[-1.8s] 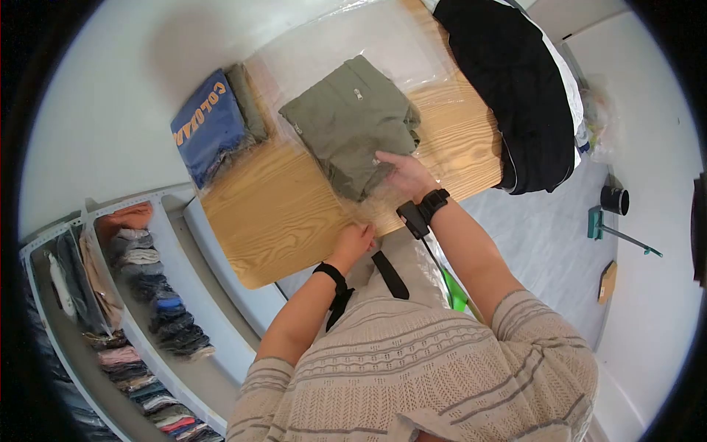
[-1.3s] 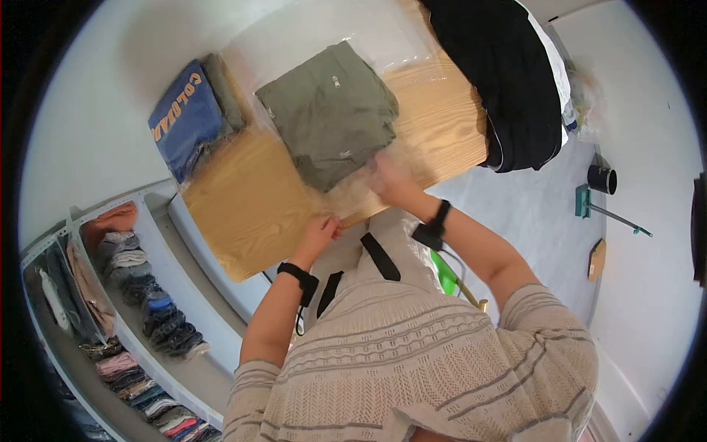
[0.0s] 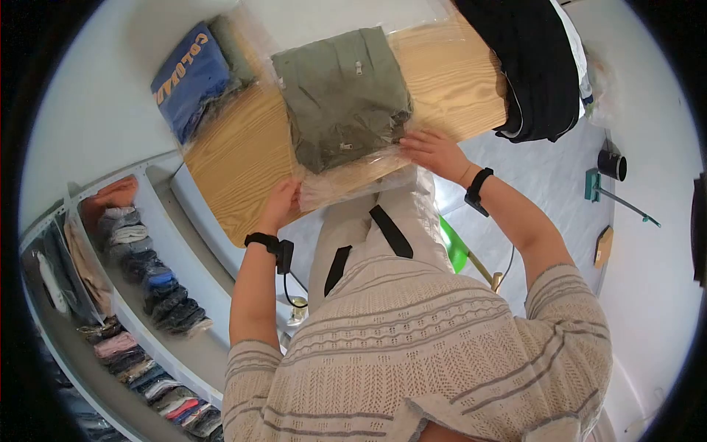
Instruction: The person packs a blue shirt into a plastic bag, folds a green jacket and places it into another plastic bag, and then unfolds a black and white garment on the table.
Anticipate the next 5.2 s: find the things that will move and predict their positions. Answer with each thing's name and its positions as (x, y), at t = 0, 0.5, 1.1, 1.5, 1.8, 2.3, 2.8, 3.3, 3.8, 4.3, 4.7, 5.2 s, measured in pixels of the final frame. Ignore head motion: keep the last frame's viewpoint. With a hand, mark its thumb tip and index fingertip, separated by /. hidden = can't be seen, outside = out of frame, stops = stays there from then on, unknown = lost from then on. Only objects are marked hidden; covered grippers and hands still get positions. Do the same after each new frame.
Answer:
olive green jacket in clear plastic bag: (344, 102) (343, 100) (343, 99) (343, 97) (343, 96) (338, 93) (336, 86) (334, 85) (334, 85) (332, 83) stops
left hand: (296, 179)/(302, 186) (303, 185)/(312, 174) (298, 165)/(305, 171) (296, 148)/(302, 163) (296, 146)/(301, 162) (294, 147)/(299, 162) (333, 118)/(325, 94) (336, 118)/(327, 89) (337, 116)/(327, 89) (338, 112)/(322, 73) (338, 111)/(318, 71) unknown
right hand: (418, 161)/(404, 152) (419, 158)/(411, 152) (421, 127)/(416, 139) (417, 116)/(414, 128) (427, 118)/(434, 110) (344, 126)/(336, 110) (341, 125)/(335, 105) (338, 119)/(334, 90) (337, 113)/(333, 88) (343, 98)/(337, 69) stops

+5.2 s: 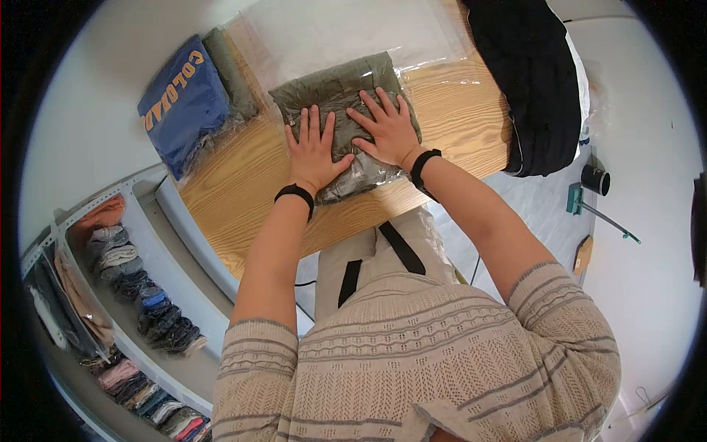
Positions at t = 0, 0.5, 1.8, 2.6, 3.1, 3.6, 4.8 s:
olive green jacket in clear plastic bag: (345, 124) (345, 124) (367, 131) (363, 219) (322, 195) (311, 201) (178, 99)
right hand: (356, 140)/(351, 112) (371, 154)/(367, 127) (447, 138)/(438, 120) (396, 170)/(398, 165) (429, 134)/(426, 134) (364, 197)/(358, 192) (212, 64)/(227, 60)

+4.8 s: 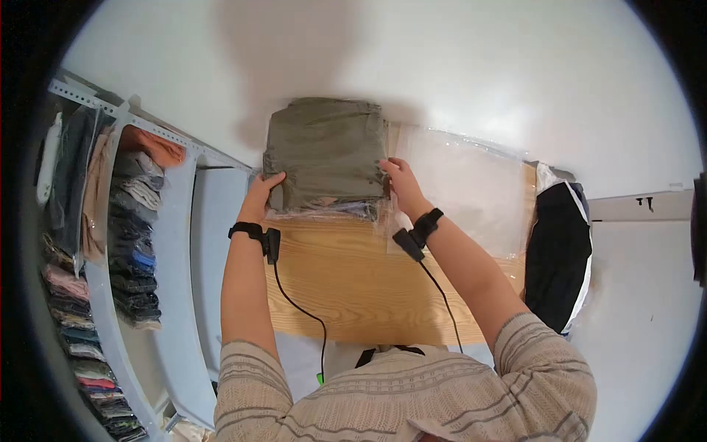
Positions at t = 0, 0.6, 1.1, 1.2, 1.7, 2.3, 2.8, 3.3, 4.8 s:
black garment with white stripes: (556, 254) (556, 254) (556, 254) (556, 254) (556, 254) (556, 254) (544, 273) (609, 330) (601, 406)
left hand: (286, 174)/(277, 171) (274, 180)/(246, 169) (331, 287)/(329, 281) (338, 297)/(334, 293) (327, 294)/(331, 294) (309, 338)/(310, 335) (318, 392)/(315, 388) (450, 317)/(447, 307) unknown
right hand: (381, 163)/(383, 162) (410, 212)/(415, 200) (489, 310)/(489, 304) (500, 336)/(500, 328) (516, 353)/(517, 347) (573, 298)/(572, 292) (580, 257)/(577, 256) (667, 359)/(670, 348) unknown

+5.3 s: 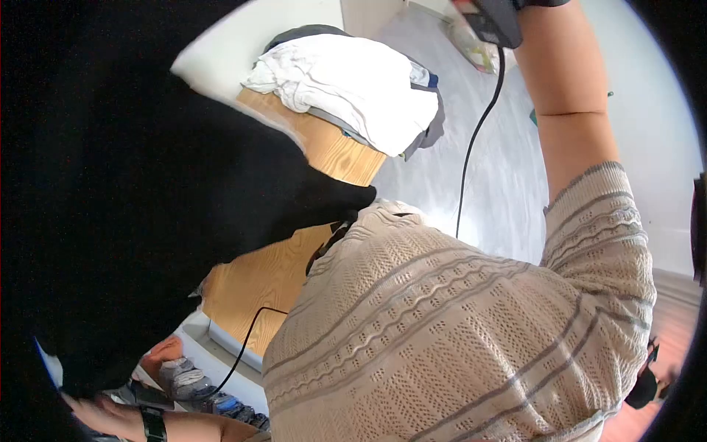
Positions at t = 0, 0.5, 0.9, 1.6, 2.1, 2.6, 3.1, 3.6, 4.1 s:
black garment with white stripes: (212, 178) (233, 176) (299, 190) (285, 233) (256, 243) (275, 210) (289, 202) (298, 165) (303, 168)

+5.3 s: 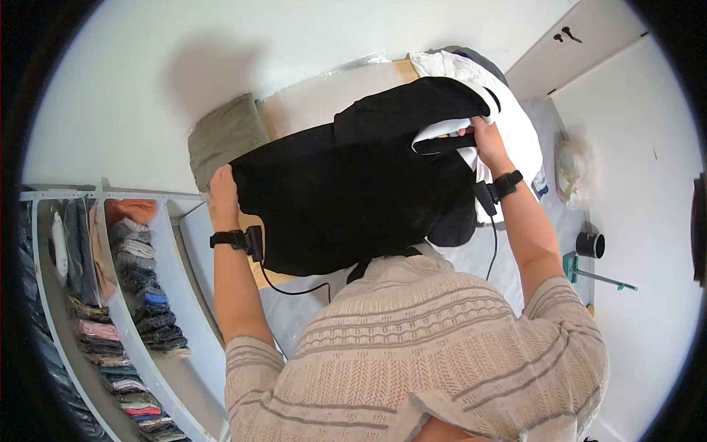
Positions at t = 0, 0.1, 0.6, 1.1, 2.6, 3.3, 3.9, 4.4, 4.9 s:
black garment with white stripes: (353, 188) (354, 178) (371, 170) (366, 187) (361, 198) (359, 194) (357, 174) (363, 172) (375, 204)
left hand: (225, 165)/(229, 169) (235, 153)/(237, 158) (258, 133)/(254, 131) (281, 260)/(266, 254) (292, 282)/(286, 289) (263, 190)/(257, 187) (258, 178)/(260, 181) (240, 191)/(245, 189) (256, 209)/(255, 213)
right hand: (472, 117)/(463, 116) (463, 102)/(457, 104) (440, 97)/(438, 97) (466, 217)/(474, 219) (484, 211)/(487, 216) (408, 108)/(407, 109) (394, 53)/(391, 58) (476, 68)/(460, 62) (430, 152)/(431, 143)

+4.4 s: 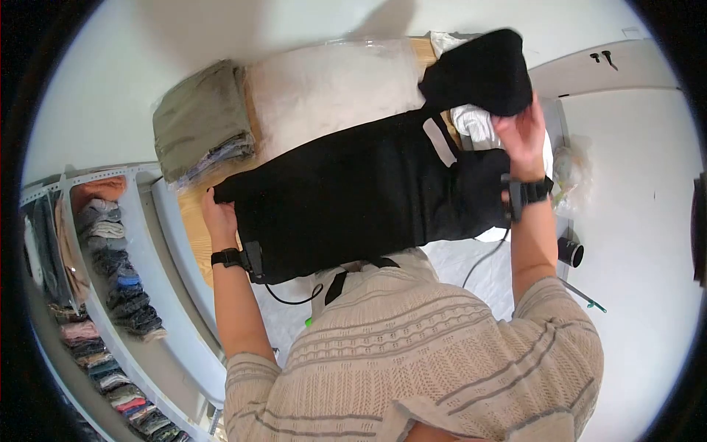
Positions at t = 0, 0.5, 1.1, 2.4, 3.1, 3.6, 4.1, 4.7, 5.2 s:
black garment with white stripes: (359, 190) (365, 211) (362, 216) (334, 197) (355, 198) (355, 209) (359, 205) (360, 205) (369, 208)
left hand: (210, 188)/(215, 186) (228, 206)/(228, 209) (231, 221)/(230, 215) (196, 187)/(204, 183) (224, 196)/(222, 191) (226, 199)/(213, 200) (238, 189)/(230, 185) (232, 203)/(213, 194) (273, 220)/(266, 196)
right hand: (532, 98)/(514, 83) (438, 163)/(441, 151) (455, 152)/(448, 143) (448, 100)/(433, 99) (437, 142)/(425, 138) (443, 177)/(440, 180) (450, 140)/(450, 134) (448, 145)/(455, 142) (432, 203)/(427, 198)

